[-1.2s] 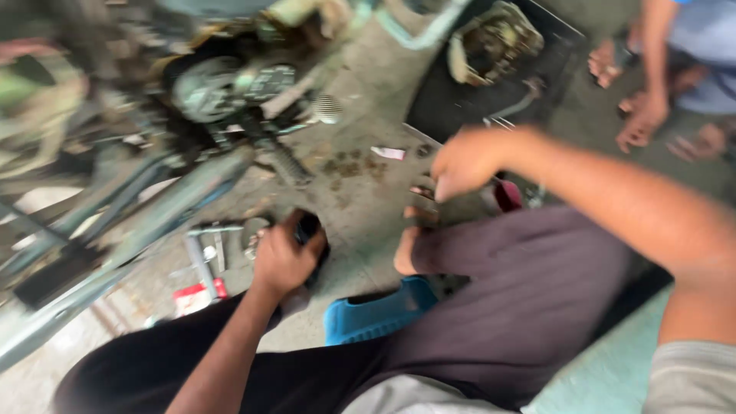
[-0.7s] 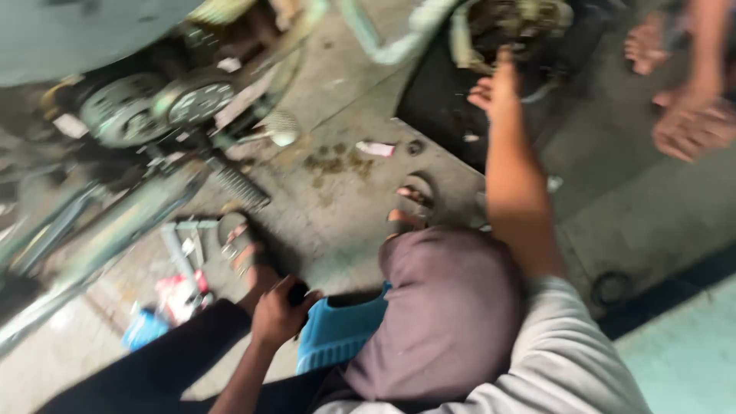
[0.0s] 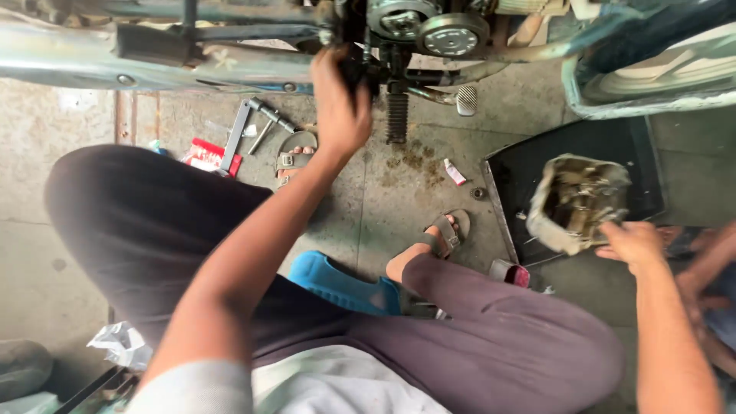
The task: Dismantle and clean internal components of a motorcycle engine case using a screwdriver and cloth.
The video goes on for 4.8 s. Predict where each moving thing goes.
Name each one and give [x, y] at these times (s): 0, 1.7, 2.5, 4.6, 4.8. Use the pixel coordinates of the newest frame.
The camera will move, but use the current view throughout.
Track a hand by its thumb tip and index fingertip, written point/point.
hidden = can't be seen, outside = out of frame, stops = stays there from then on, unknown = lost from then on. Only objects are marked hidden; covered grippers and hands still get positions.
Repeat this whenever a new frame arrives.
metal engine case cover: [577, 204] [407, 194] [407, 194] hidden [412, 183]
dark navy cloth: [354, 71] [324, 163] [361, 202] [491, 214] [447, 205]
left hand: [360, 86]/[344, 51] [358, 176]/[354, 153] [339, 178]/[379, 189] unknown
right hand: [602, 222]/[605, 230] [338, 146]/[319, 135] [364, 214]/[363, 192] [486, 192]/[494, 192] [484, 192]/[467, 193]

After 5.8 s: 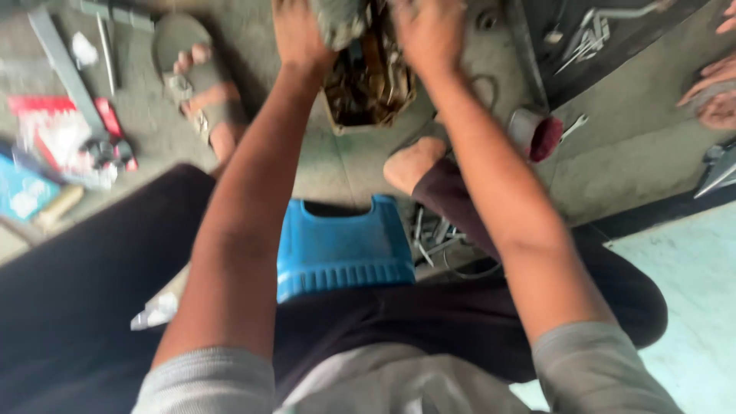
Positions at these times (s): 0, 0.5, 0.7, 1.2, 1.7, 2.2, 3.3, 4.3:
metal engine case cover: [368, 64] [376, 68] [362, 60] [366, 49] [374, 47] [374, 47] hidden [368, 75]
light grey cloth: [699, 107] [699, 107] [680, 109] [650, 112] [528, 91] [452, 68] [420, 57] [401, 15]
left hand: [336, 15]/[324, 3] [371, 20]/outside [363, 18]/outside [391, 41]/outside [500, 101]/[505, 60] [393, 69]/[401, 63] unknown
right hand: [395, 2]/outside [481, 78]/[486, 72] [641, 112]/[631, 102] [674, 119]/[701, 119] [512, 91]/[511, 91] [443, 60]/[440, 36] [436, 63]/[431, 44] [410, 18]/[417, 7]

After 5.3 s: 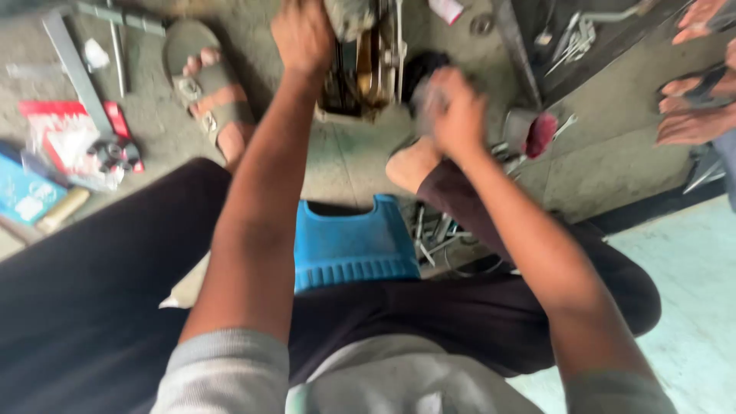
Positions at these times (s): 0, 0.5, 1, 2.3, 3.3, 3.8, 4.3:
metal engine case cover: [361, 45] [358, 43] [361, 37] [342, 24] [332, 13] [344, 29] [343, 51]
light grey cloth: [429, 106] [368, 144] [339, 109] [357, 78] [350, 91] [404, 77] hidden
right hand: [431, 94]/[432, 80] [388, 142]/[374, 125] [342, 112]/[334, 94] [359, 91]/[350, 72] [350, 80]/[344, 41] [401, 63]/[402, 36] outside

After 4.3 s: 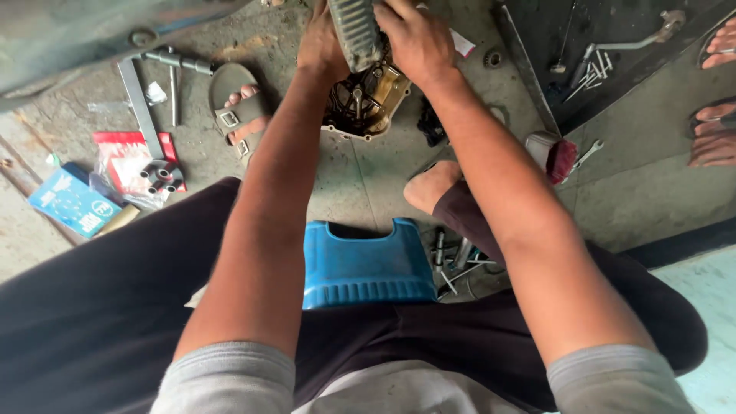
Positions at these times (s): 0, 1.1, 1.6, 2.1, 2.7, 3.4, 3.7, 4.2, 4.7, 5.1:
metal engine case cover: [368, 83] [361, 56] [345, 64] [378, 98] [378, 98] [407, 51] [420, 91] [408, 143] [368, 132] [340, 125]
light grey cloth: hidden [400, 81] [364, 170] [422, 124] [437, 155] [493, 82] [516, 92] [652, 110] [495, 166] [400, 200]
left hand: [356, 44]/[353, 3] [330, 45]/outside [325, 61]/[275, 32] [406, 107]/[390, 82] [396, 125]/[467, 134] [371, 6]/outside [381, 54]/[371, 34] [325, 128]/[301, 77] [254, 158]/[195, 108] [243, 138]/[191, 100]
right hand: [401, 22]/[384, 0] [396, 94]/[390, 82] [360, 173]/[357, 162] [450, 113]/[424, 106] [444, 171]/[453, 143] [504, 81]/[499, 70] [525, 95]/[534, 82] [679, 128]/[688, 100] [397, 186]/[378, 157] [421, 193]/[392, 176]

